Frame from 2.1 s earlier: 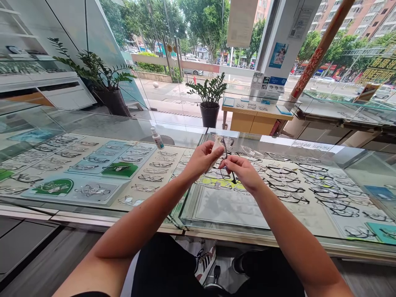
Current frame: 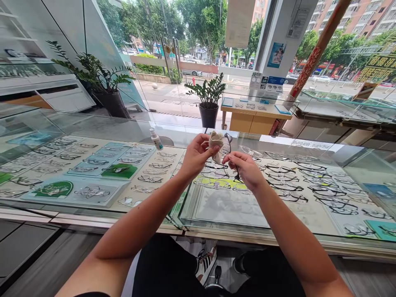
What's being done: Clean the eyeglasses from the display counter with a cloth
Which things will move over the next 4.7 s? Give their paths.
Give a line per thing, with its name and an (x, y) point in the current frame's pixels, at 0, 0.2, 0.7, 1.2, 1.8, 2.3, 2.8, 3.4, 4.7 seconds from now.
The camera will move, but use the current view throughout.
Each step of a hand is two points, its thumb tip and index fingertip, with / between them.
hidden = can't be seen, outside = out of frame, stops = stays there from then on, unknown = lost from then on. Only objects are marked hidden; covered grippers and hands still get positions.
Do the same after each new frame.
dark-framed eyeglasses: (230, 155) (230, 155) (228, 156) (226, 158) (229, 156) (228, 155) (226, 158) (226, 157) (223, 165)
beige cleaning cloth: (216, 144) (222, 146) (221, 146) (216, 147) (220, 146) (222, 145) (222, 147) (222, 147) (217, 152)
left hand: (222, 147)/(214, 142) (220, 146)/(218, 143) (214, 141)/(217, 139) (219, 151)/(215, 142) (212, 143)/(218, 142) (221, 150)/(220, 140) (221, 153)/(221, 160) (224, 149)/(224, 153) (225, 160)/(222, 154)
right hand: (227, 155)/(225, 162) (227, 155)/(225, 163) (224, 156)/(223, 165) (221, 158)/(220, 166) (225, 154)/(223, 162) (224, 156)/(223, 164) (224, 161)/(222, 170) (223, 159)/(222, 166) (221, 163)/(218, 170)

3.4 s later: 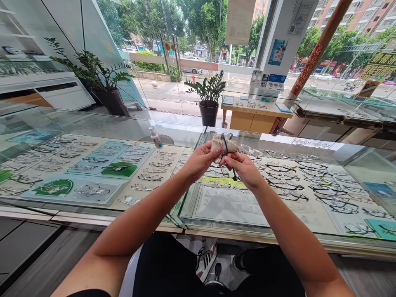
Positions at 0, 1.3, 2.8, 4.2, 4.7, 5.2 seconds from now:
dark-framed eyeglasses: (226, 156) (223, 163) (221, 165) (246, 148) (275, 119) (257, 95)
beige cleaning cloth: (222, 146) (217, 151) (216, 148) hidden (172, 148) (172, 148)
left hand: (224, 148)/(224, 152) (225, 159)/(222, 153) (223, 144)/(219, 153) (212, 140)/(208, 122) (263, 131)/(257, 96) (247, 109)/(225, 84)
right hand: (223, 158)/(222, 165) (221, 162)/(218, 169) (216, 162)/(214, 173) (246, 145)/(242, 155) (281, 113)/(271, 126) (272, 116)/(288, 90)

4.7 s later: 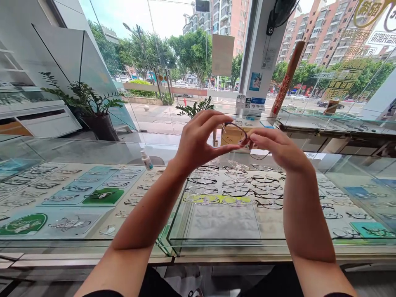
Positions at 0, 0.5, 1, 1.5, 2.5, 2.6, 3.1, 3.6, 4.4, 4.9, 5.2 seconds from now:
dark-framed eyeglasses: (246, 140) (230, 124) (230, 120) stops
left hand: (238, 150)/(231, 124) (224, 134)/(206, 117) (221, 132)/(209, 113) (222, 129)/(207, 108) (220, 124)/(202, 109) (220, 124)/(202, 110) (222, 126)/(203, 111) (223, 128)/(204, 112) (223, 128)/(205, 111) (222, 128)/(205, 112) (222, 128)/(206, 114)
right hand: (248, 137)/(244, 146) (242, 138)/(253, 119) (244, 132)/(256, 116) (244, 130)/(256, 117) (242, 127)/(255, 115) (242, 127)/(254, 115) (241, 129)/(251, 116) (241, 129)/(250, 117) (242, 129)/(254, 114) stops

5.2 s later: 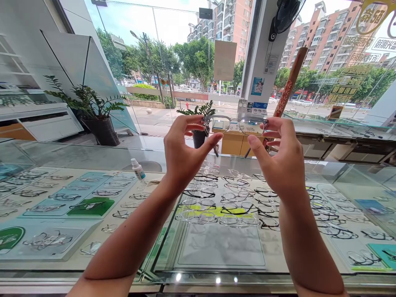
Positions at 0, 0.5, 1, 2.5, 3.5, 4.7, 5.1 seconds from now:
left hand: (223, 136)/(205, 120) (225, 139)/(203, 122) (228, 142)/(204, 123) (229, 140)/(205, 125) (227, 140)/(204, 122) (223, 139)/(197, 111) (221, 138)/(190, 115)
right hand: (250, 138)/(262, 121) (247, 139)/(258, 123) (246, 139)/(257, 124) (249, 139)/(262, 118) (246, 139)/(258, 124) (245, 138)/(267, 110) (240, 138)/(255, 115)

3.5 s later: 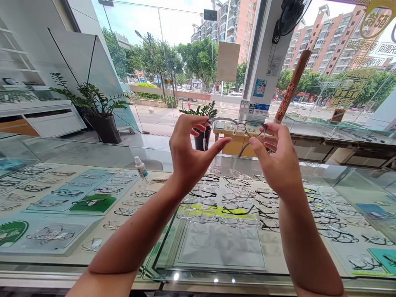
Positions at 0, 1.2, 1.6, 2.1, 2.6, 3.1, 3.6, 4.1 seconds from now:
dark-framed eyeglasses: (238, 129) (238, 122) (233, 125) (234, 129) (236, 133) (239, 137) (238, 144) (239, 151)
left hand: (231, 141)/(209, 122) (227, 140)/(203, 111) (225, 138)/(196, 115) (226, 143)/(196, 117) (230, 147)/(200, 117) (235, 147)/(214, 116) (240, 158)/(228, 122) (237, 159)/(231, 123)
right hand: (250, 140)/(262, 126) (249, 139)/(272, 112) (244, 139)/(259, 116) (274, 129)/(269, 123) (272, 134)/(267, 126) (264, 135)/(261, 129) (247, 145)/(246, 145) (241, 152)/(240, 153)

